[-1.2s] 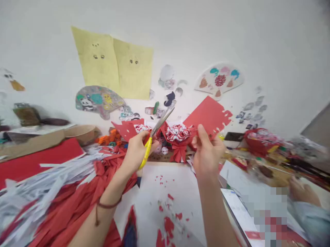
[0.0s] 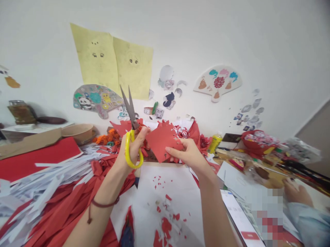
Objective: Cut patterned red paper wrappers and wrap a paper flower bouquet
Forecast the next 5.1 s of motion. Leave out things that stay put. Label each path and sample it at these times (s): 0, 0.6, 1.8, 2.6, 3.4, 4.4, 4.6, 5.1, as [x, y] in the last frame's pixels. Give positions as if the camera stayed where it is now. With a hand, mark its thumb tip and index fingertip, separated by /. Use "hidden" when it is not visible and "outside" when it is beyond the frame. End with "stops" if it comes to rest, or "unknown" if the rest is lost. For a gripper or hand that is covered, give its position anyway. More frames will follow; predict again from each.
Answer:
yellow-handled scissors: [134, 125] [135, 126] [143, 128] [147, 143] [148, 142] [151, 139] [153, 139] [161, 138]
folded red paper with cut patterns: [163, 140] [164, 134] [178, 118] [175, 121] [173, 121] [181, 116] [184, 116] [190, 117]
left hand: [145, 128]/[150, 133] [153, 133]/[145, 131] [155, 135]/[149, 134] [154, 152]/[146, 147] [155, 151]/[146, 146] [158, 146]/[149, 146] [159, 146]/[151, 145] [168, 144]/[158, 147]
right hand: [165, 149]/[167, 151] [171, 139]/[169, 138] [170, 135]/[169, 135] [173, 139]/[172, 131] [171, 141]/[169, 132] [173, 136]/[172, 133] [174, 135]/[174, 132] [177, 134]/[178, 129]

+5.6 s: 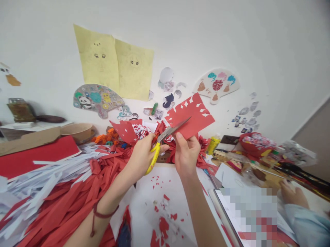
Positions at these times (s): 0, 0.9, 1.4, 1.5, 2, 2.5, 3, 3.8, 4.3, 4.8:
yellow-handled scissors: [161, 138] [148, 151] [151, 149] [151, 149] [153, 145] [153, 140] [147, 139] [150, 143] stops
folded red paper with cut patterns: [189, 118] [175, 134] [178, 132] [177, 131] [180, 123] [184, 117] [190, 114] [184, 117] [186, 114] [187, 113]
left hand: [167, 144]/[156, 147] [147, 161]/[137, 150] [145, 156]/[143, 150] [145, 155]/[144, 150] [152, 151]/[142, 149] [155, 149]/[144, 149] [149, 149]/[140, 142] [155, 153]/[147, 148] stops
right hand: [178, 133]/[179, 129] [178, 155]/[172, 143] [182, 153]/[176, 141] [181, 151]/[175, 141] [180, 145]/[177, 138] [178, 140]/[177, 132] [183, 136]/[182, 129] [177, 138]/[175, 132] stops

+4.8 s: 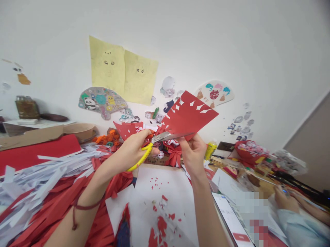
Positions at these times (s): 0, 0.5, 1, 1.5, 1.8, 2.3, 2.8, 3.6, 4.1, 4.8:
yellow-handled scissors: [156, 139] [156, 139] [156, 139] [157, 141] [157, 144] [160, 138] [167, 138] [166, 138] stops
folded red paper with cut patterns: [188, 115] [190, 115] [190, 116] [188, 129] [187, 129] [200, 118] [207, 127] [205, 125] [206, 124] [206, 121]
left hand: [160, 148]/[151, 144] [155, 147]/[150, 145] [155, 148]/[148, 146] [155, 150]/[148, 147] [152, 149]/[147, 149] [161, 147]/[154, 147] [170, 147]/[159, 147] [168, 148]/[157, 147] [166, 147]/[155, 146] [161, 146]/[153, 146]
right hand: [180, 136]/[179, 131] [181, 136]/[181, 132] [181, 137]/[182, 134] [184, 140]/[184, 133] [185, 142]/[184, 134] [184, 134]/[184, 130] [182, 131]/[181, 126] [182, 133]/[181, 132] [183, 133]/[183, 130] [184, 134]/[187, 126]

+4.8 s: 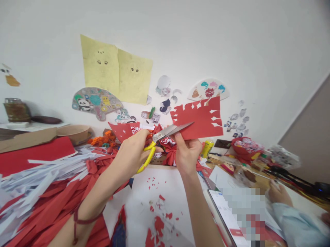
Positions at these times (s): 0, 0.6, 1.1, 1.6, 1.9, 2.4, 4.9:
yellow-handled scissors: [157, 137] [157, 138] [158, 138] [159, 139] [156, 139] [141, 138] [153, 144]
folded red paper with cut patterns: [198, 119] [197, 118] [196, 118] [196, 117] [196, 118] [189, 119] [212, 125]
left hand: [155, 146]/[146, 145] [157, 146]/[147, 146] [158, 149]/[149, 147] [160, 149]/[150, 148] [156, 148]/[147, 146] [138, 145]/[130, 146] [152, 155]/[149, 152]
right hand: [177, 133]/[180, 125] [178, 134]/[178, 129] [179, 135]/[179, 131] [181, 136]/[181, 131] [181, 134]/[181, 129] [175, 130]/[173, 130] [202, 129]/[206, 127]

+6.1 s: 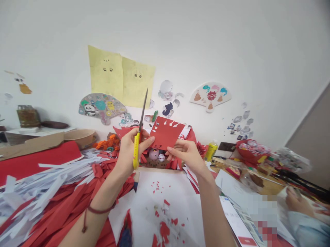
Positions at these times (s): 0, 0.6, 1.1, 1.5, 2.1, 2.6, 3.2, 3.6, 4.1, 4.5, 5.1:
yellow-handled scissors: [140, 128] [146, 141] [153, 146] [154, 146] [154, 145] [160, 143] [165, 144] [155, 146] [157, 145] stops
folded red paper with cut patterns: [166, 133] [190, 123] [175, 124] [174, 124] [175, 123] [183, 118] [189, 120] [179, 126] [180, 123] [185, 118] [190, 117]
left hand: [156, 136]/[147, 137] [148, 149]/[143, 146] [158, 153]/[151, 150] [160, 154]/[151, 151] [159, 153]/[151, 150] [166, 149]/[155, 151] [169, 149]/[159, 153] [155, 152]/[145, 147] [155, 153]/[150, 152] [166, 152]/[154, 154] [161, 152]/[154, 151]
right hand: [169, 148]/[166, 147] [183, 133]/[182, 138] [173, 140]/[172, 135] [173, 142]/[172, 137] [173, 141]/[173, 137] [178, 136]/[177, 134] [179, 135]/[178, 135] [180, 144]/[177, 143] [180, 142]/[179, 143] [180, 136]/[179, 141] [182, 135]/[181, 139]

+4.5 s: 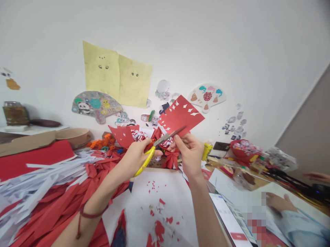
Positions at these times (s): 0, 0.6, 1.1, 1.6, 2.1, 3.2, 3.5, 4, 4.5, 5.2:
folded red paper with cut patterns: [181, 117] [185, 116] [179, 118] [179, 124] [184, 121] [179, 136] [181, 134] [186, 116] [194, 129] [195, 129]
left hand: [161, 151]/[150, 153] [157, 151]/[149, 151] [154, 151]/[146, 149] [157, 152]/[149, 150] [155, 150]/[149, 149] [148, 153]/[144, 153] [150, 153]/[145, 152] [161, 149]/[148, 151] [160, 150]/[149, 150] [158, 150]/[148, 150]
right hand: [176, 136]/[175, 140] [178, 134]/[177, 138] [174, 136]/[172, 133] [174, 137]/[173, 134] [174, 136]/[173, 134] [179, 142]/[177, 138] [178, 141]/[176, 137] [178, 135]/[176, 134] [174, 136]/[180, 127] [174, 136]/[179, 127]

